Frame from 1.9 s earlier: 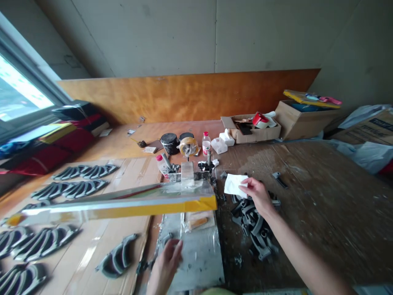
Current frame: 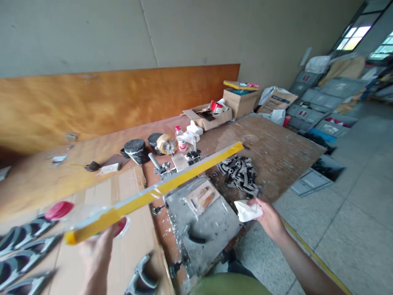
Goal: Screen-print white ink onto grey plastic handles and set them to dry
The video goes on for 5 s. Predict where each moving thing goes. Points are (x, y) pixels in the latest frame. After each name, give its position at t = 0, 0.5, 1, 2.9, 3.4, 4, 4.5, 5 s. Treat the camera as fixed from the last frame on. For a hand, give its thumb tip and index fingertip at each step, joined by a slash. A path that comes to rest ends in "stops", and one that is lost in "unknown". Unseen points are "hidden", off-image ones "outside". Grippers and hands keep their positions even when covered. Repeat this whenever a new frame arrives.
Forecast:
white tissue: (247, 211) (251, 201) (267, 204) (240, 231) (229, 201) (221, 201) (221, 212) (225, 203)
clear bottle with red cap: hidden (232, 224) (276, 204) hidden (152, 171) (152, 171) hidden hidden
grey plastic handle: (193, 235) (193, 235) (193, 235) (193, 235) (193, 233) (217, 214) (220, 225) (218, 217)
right hand: (256, 200)/(251, 205) (254, 200)/(250, 194) (265, 200)/(259, 197) (244, 226)/(244, 222) (233, 198)/(231, 199) (230, 204)/(225, 206) (220, 215)/(223, 212) (225, 201)/(228, 205)

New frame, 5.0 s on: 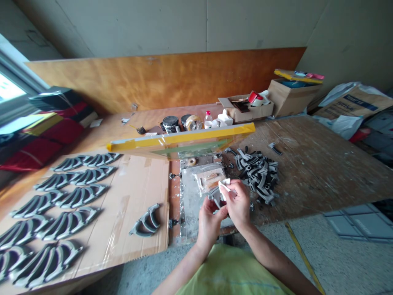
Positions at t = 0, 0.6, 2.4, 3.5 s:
white tissue: (225, 188) (235, 180) hidden hidden
grey plastic handle: (274, 148) (274, 148) (278, 147) (205, 180)
right hand: (225, 185)/(227, 191) (233, 181)/(233, 186) (276, 155)/(275, 155) (208, 186)/(202, 179)

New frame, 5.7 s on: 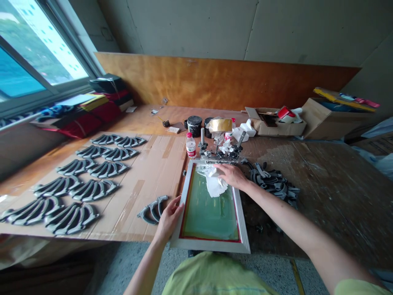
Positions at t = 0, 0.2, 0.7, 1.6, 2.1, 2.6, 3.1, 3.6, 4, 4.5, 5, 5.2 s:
yellow-edged screen printing frame: (211, 204) (212, 203) (221, 150) (221, 150) (221, 150) (216, 196) (211, 203) (211, 205) (212, 205) (222, 151) stops
small squeegee: (212, 170) (218, 158) hidden hidden hidden (220, 155) (218, 174) (217, 185) (219, 164) hidden hidden hidden
grey plastic handle: hidden hidden (222, 186) (139, 216) stops
grey plastic handle: hidden hidden hidden (284, 204) (220, 188) hidden hidden hidden hidden (220, 187) (182, 207) (137, 219)
right hand: (220, 178)/(213, 169) (223, 158)/(222, 146) (224, 190)/(224, 186) (277, 199)/(286, 199) (222, 191)/(217, 189) unknown

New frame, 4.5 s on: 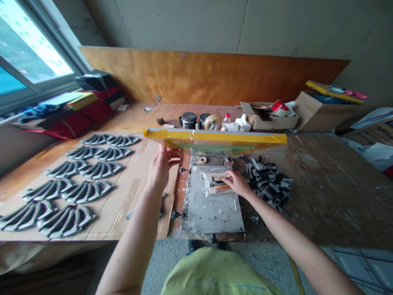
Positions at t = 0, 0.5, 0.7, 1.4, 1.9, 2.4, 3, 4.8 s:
grey plastic handle: (136, 215) (136, 215) (136, 215) (136, 215) (130, 218) (127, 224) (133, 215) (143, 136)
grey plastic handle: (217, 182) (181, 202) (135, 216) (123, 226) (125, 224) (120, 232) (125, 224) (139, 136)
bunch of grey plastic handles: (153, 208) (153, 208) (153, 208) (153, 208) (153, 208) (153, 208) (153, 206) (154, 135)
grey plastic handle: hidden hidden hidden (273, 180) (224, 183) (221, 182) (218, 182) hidden
left hand: (163, 144)/(176, 150) (180, 203)/(185, 206) (139, 219)/(145, 217) (126, 224)/(135, 236) (136, 216)/(127, 228) (135, 225)/(131, 232) (150, 214)/(141, 216) (161, 146)/(157, 141)
right hand: (226, 178)/(226, 174) (217, 203)/(213, 199) (263, 188)/(256, 184) (272, 184)/(272, 181) (227, 186)/(225, 185) (223, 185)/(222, 183) (221, 184)/(217, 184) unknown

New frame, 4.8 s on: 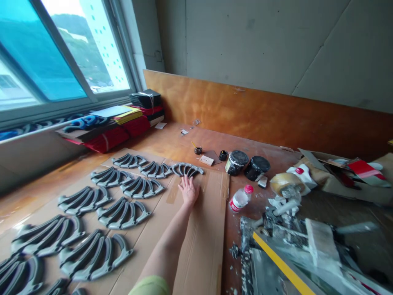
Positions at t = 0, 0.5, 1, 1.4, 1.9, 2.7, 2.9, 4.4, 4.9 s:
yellow-edged screen printing frame: (289, 270) (311, 244) outside outside outside outside outside outside outside
small squeegee: (321, 239) (321, 239) (321, 239) (316, 273) outside (354, 294) (360, 285) stops
grey plastic handle: (180, 170) (192, 183) stops
grey plastic handle: (175, 170) (187, 183) stops
bunch of grey plastic handles: (192, 170) (202, 182) stops
left hand: (197, 186)/(192, 178) (228, 228)/(224, 223) outside outside outside outside outside outside outside/(273, 286)

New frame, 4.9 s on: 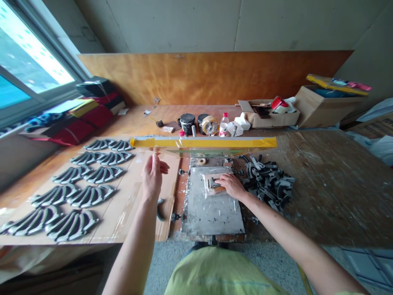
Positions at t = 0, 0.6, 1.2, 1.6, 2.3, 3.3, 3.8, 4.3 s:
yellow-edged screen printing frame: (208, 147) (206, 200) (206, 199) (207, 199) (206, 170) (205, 147) (205, 147) (206, 198)
small squeegee: (213, 152) (213, 152) (214, 181) (212, 182) (213, 147) stops
grey plastic handle: (216, 183) hidden hidden hidden hidden hidden hidden (148, 211)
grey plastic handle: hidden hidden hidden hidden hidden (270, 193) (214, 183) hidden
left hand: (156, 157)/(163, 158) (173, 187)/(176, 186) (181, 198)/(181, 193) (181, 198)/(180, 194) (162, 164)/(172, 166) unknown
right hand: (221, 184)/(215, 184) (234, 164)/(230, 155) (223, 181)/(217, 185) (222, 182)/(214, 184) (234, 156)/(234, 152) (268, 194)/(267, 191) (214, 187)/(213, 187) (224, 162)/(222, 154)

